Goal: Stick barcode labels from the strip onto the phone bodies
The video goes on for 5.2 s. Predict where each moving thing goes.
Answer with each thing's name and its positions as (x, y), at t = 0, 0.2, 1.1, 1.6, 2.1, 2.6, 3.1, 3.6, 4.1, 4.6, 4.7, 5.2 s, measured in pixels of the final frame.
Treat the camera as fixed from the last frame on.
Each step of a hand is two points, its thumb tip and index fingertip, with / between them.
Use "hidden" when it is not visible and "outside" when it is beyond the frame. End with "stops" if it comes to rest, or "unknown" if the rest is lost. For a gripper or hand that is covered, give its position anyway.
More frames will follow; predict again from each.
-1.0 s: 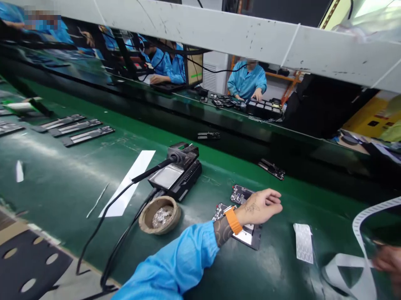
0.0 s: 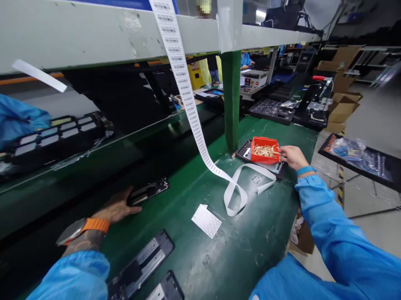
black phone body with exposed circuits: (149, 191) (149, 191) (155, 189) (192, 210) (194, 222) (195, 225) (196, 231) (198, 222) (200, 229) (204, 230) (204, 233) (193, 265)
left hand: (139, 203)/(132, 186) (140, 202)/(135, 187) (146, 203)/(141, 186) (204, 232)/(174, 215) (183, 226)/(182, 214) (180, 225)/(182, 229) (181, 228)/(181, 233) (184, 223)/(185, 230) (187, 230)/(189, 235) (159, 237)/(161, 234) (165, 240)/(162, 232) (174, 232)/(172, 203)

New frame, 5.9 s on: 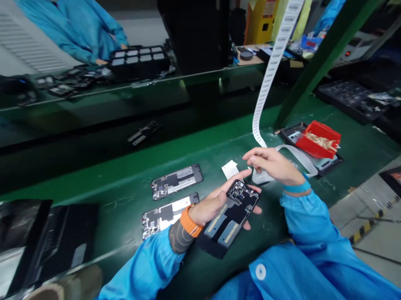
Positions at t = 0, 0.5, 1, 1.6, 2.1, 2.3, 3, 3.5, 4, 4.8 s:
black phone body with exposed circuits: (229, 218) (232, 219) (228, 210) (227, 214) (227, 216) (227, 213) (224, 207) (228, 203) (224, 187) (222, 193)
left hand: (228, 192)/(251, 172) (235, 195)/(256, 183) (239, 179)/(240, 170) (234, 174)/(238, 174) (236, 176)/(235, 179) (235, 174)/(233, 179) (228, 169)/(226, 176) (224, 167)/(229, 166) (208, 157)/(220, 152) (208, 157)/(219, 154)
right hand: (249, 157)/(246, 161) (251, 175)/(257, 177) (234, 168)/(237, 173) (233, 170)/(235, 175) (232, 173)/(236, 177) (232, 171)/(235, 176) (233, 169)/(232, 161) (230, 167)/(234, 173) (220, 182)/(224, 186) (219, 184)/(226, 187)

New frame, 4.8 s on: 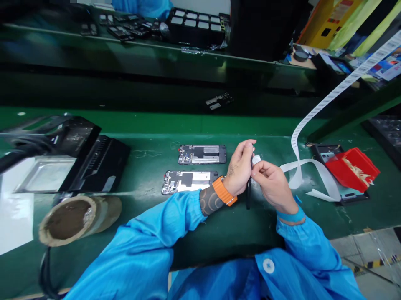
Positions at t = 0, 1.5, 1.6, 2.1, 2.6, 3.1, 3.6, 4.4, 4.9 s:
black phone body with exposed circuits: (249, 179) (272, 162) (274, 162) (272, 168) (271, 170) (268, 169) (269, 163) (232, 150) (235, 149)
long white barcode label strip: (296, 135) (300, 117) (297, 108) (300, 112) (301, 118) (302, 116) (307, 125) stops
small white barcode label: hidden hidden hidden hidden hidden hidden (321, 148) (236, 181) (235, 181)
left hand: (250, 141)/(258, 142) (274, 125)/(297, 148) (282, 124)/(305, 147) (270, 124)/(305, 149) (272, 127)/(305, 156) (268, 126)/(300, 154) (270, 124)/(289, 138) (235, 121)/(251, 122) (225, 117)/(252, 121)
right hand: (251, 171)/(254, 175) (297, 147)/(301, 144) (298, 149)/(302, 146) (306, 155)/(302, 151) (302, 156)/(299, 156) (302, 156)/(298, 153) (325, 151)/(324, 152) (238, 178)/(239, 184) (235, 177)/(240, 183)

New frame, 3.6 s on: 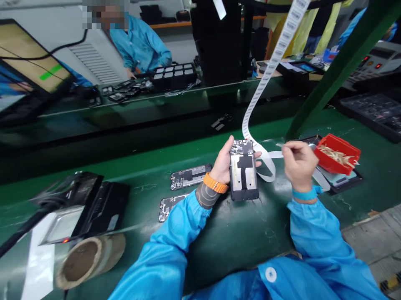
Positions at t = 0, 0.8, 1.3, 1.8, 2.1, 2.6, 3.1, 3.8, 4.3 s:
black phone body with exposed circuits: (243, 170) (213, 166) (215, 165) (228, 164) (236, 175) (239, 179) (238, 179) (234, 174) (238, 180)
small white barcode label: (280, 145) (212, 194) (213, 194) hidden hidden hidden hidden hidden hidden
left hand: (234, 137)/(253, 144) (206, 142)/(218, 140) (196, 141)/(216, 139) (210, 139)/(222, 144) (226, 156)/(232, 154) (237, 162)/(238, 163) (235, 161)/(239, 162) (211, 151)/(235, 160) (224, 155)/(244, 167)
right hand: (284, 147)/(284, 148) (212, 191)/(216, 196) (211, 191)/(219, 195) (229, 175)/(231, 171) (235, 170)/(244, 177) (240, 169)/(249, 178) (242, 172)/(240, 174) (239, 183)/(239, 187) (233, 177)/(229, 176)

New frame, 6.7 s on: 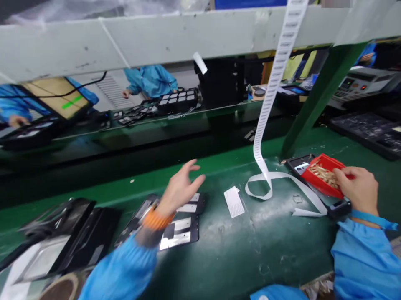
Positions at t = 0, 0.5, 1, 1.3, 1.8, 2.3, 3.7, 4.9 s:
black phone body with exposed circuits: (252, 135) (243, 154) (233, 176) (239, 188) (241, 201) (248, 201) (240, 211) (234, 215)
right hand: (334, 170)/(338, 176) (337, 166)/(336, 166) (286, 177)/(288, 163) (235, 189)/(244, 168) (235, 192)/(241, 176) (233, 196)/(238, 188) (234, 203)/(235, 208) (227, 208)/(224, 211)

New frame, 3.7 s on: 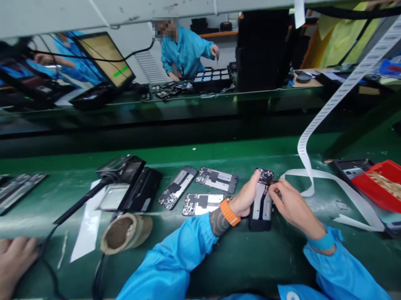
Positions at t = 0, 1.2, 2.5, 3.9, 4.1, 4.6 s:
black phone body with exposed circuits: (262, 199) (268, 200) (297, 165) (286, 193) (286, 184) (250, 178)
long white barcode label strip: (303, 143) (303, 143) (303, 143) (309, 151) (299, 170) (299, 170)
small white barcode label: hidden hidden hidden (307, 173) (325, 178) (271, 193)
left hand: (259, 169)/(276, 184) (264, 169)/(278, 183) (295, 135)/(323, 155) (267, 157)/(312, 170) (263, 153)/(297, 167) (249, 166)/(250, 169)
right hand: (271, 190)/(271, 195) (267, 193)/(264, 195) (358, 166)/(353, 163) (311, 180)/(308, 180) (345, 178)/(341, 178) (275, 190)/(276, 191)

